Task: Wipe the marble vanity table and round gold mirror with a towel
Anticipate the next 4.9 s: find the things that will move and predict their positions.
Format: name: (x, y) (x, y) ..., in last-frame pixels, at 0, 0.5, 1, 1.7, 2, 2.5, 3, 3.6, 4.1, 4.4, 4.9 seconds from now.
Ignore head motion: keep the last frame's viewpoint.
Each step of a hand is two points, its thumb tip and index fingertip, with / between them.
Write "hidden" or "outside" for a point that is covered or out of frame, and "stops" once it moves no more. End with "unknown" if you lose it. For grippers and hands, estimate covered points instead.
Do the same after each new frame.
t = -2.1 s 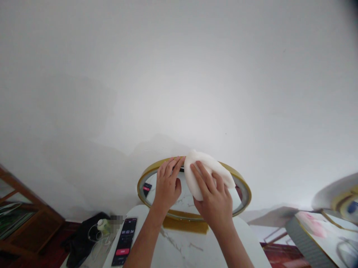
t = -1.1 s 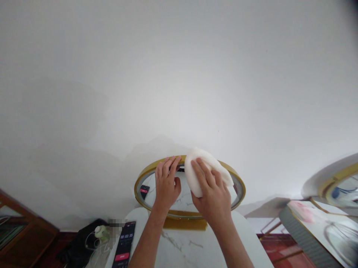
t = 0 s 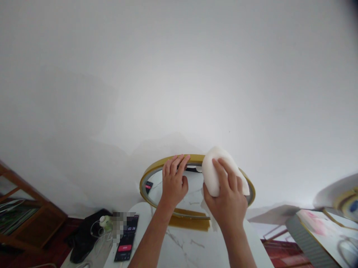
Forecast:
white towel: (223, 173) (231, 178) (216, 170) (239, 180) (215, 173) (228, 179) (179, 179) (166, 185) (173, 179) (168, 185) (171, 180)
left hand: (181, 176)/(189, 156) (181, 175)/(189, 157) (182, 174)/(189, 156) (184, 174)/(189, 157) (183, 175)/(189, 157) (158, 180)/(156, 162) (149, 190)/(148, 170) (144, 192)/(147, 171) stops
right hand: (211, 182)/(214, 161) (222, 185)/(223, 162) (206, 184)/(204, 160) (225, 186)/(231, 171) (206, 185)/(201, 168) (218, 187)/(219, 172) (173, 190)/(162, 176) (162, 195)/(149, 181) (168, 193)/(158, 177) (164, 197)/(151, 182) (167, 194)/(158, 178)

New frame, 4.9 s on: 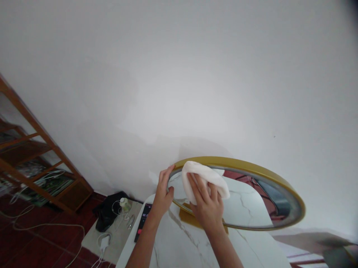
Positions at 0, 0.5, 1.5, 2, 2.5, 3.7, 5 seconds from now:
white towel: (204, 181) (221, 186) (208, 182) (205, 186) (217, 186) (212, 182) (208, 184)
left hand: (171, 188)/(174, 167) (171, 189)/(175, 167) (172, 189)/(175, 167) (171, 189)/(175, 167) (174, 183)/(180, 162) (182, 182)/(192, 162) (177, 180)/(183, 162)
right hand: (198, 194)/(191, 177) (207, 192)/(213, 179) (199, 193)/(197, 174) (198, 198)/(193, 179) (203, 193)/(210, 177) (202, 191)/(200, 171) (199, 193)/(195, 174)

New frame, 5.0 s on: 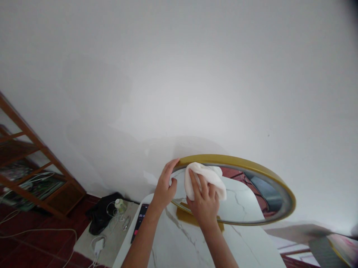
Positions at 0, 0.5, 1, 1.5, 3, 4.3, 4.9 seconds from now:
white towel: (204, 182) (185, 187) (180, 187) (177, 196) (187, 219) (192, 223) (211, 236)
left hand: (173, 179)/(179, 160) (163, 193)/(162, 179) (160, 196)/(160, 179) (159, 195)/(160, 180) (163, 208)/(166, 195) (163, 208)/(165, 195) (180, 217)/(180, 206)
right hand: (195, 191)/(191, 172) (179, 197)/(171, 180) (174, 196)/(165, 181) (171, 202)/(161, 189) (186, 222)/(175, 208) (189, 228)/(178, 210) (210, 245)/(198, 219)

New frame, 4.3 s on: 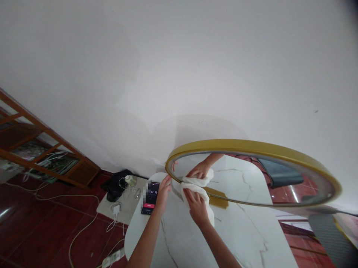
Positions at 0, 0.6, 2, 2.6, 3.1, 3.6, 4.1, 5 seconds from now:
white towel: (197, 201) (216, 211) (243, 221) (243, 222) (249, 223) (289, 229) (305, 233) (317, 225)
left hand: (170, 188)/(170, 176) (187, 195)/(186, 185) (194, 196)/(192, 189) (215, 200)/(215, 196) (224, 202)/(225, 199) (283, 226)/(293, 220) (342, 216)/outside (344, 219)/outside
right hand: (195, 204)/(184, 189) (215, 219)/(203, 196) (241, 229)/(233, 205) (242, 230)/(234, 205) (247, 230)/(239, 207) (279, 228)/(292, 217) (299, 227)/(317, 218) (307, 224)/(333, 214)

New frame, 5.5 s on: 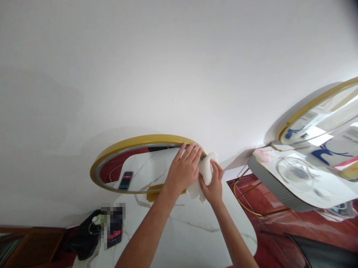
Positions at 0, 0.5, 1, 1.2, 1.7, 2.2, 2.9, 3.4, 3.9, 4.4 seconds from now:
white towel: (205, 173) (207, 173) (209, 180) (208, 185) (208, 185) (208, 187) (208, 183) (209, 186) (202, 190) (199, 193)
left hand: (198, 163)/(204, 148) (197, 163)/(204, 148) (209, 171)/(213, 160) (209, 171)/(213, 159) (203, 170)/(211, 160) (200, 169)/(209, 161) (200, 169)/(208, 161) (199, 186)/(206, 181) (176, 184)/(177, 185) unknown
right hand: (203, 175)/(212, 161) (202, 177)/(208, 162) (203, 184)/(209, 170) (201, 188)/(205, 174) (202, 188)/(205, 174) (202, 190)/(203, 174) (202, 188)/(204, 173) (202, 191)/(202, 176) (199, 196)/(193, 181) (197, 199)/(189, 184)

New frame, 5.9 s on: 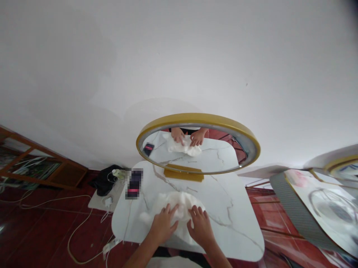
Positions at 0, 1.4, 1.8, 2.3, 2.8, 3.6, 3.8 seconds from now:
white towel: (177, 211) (180, 210) (180, 222) (180, 200) (179, 226) (181, 201) (177, 222)
left hand: (175, 222)/(177, 206) (175, 215)/(178, 201) (173, 228)/(178, 214) (172, 205)/(179, 193) (170, 233)/(176, 218) (173, 206)/(179, 193) (169, 223)/(174, 210)
right hand: (193, 221)/(188, 212) (186, 219)/(188, 200) (189, 233)/(190, 214) (189, 206)/(187, 191) (188, 236)/(188, 218) (190, 207)/(188, 192) (187, 224)/(185, 208)

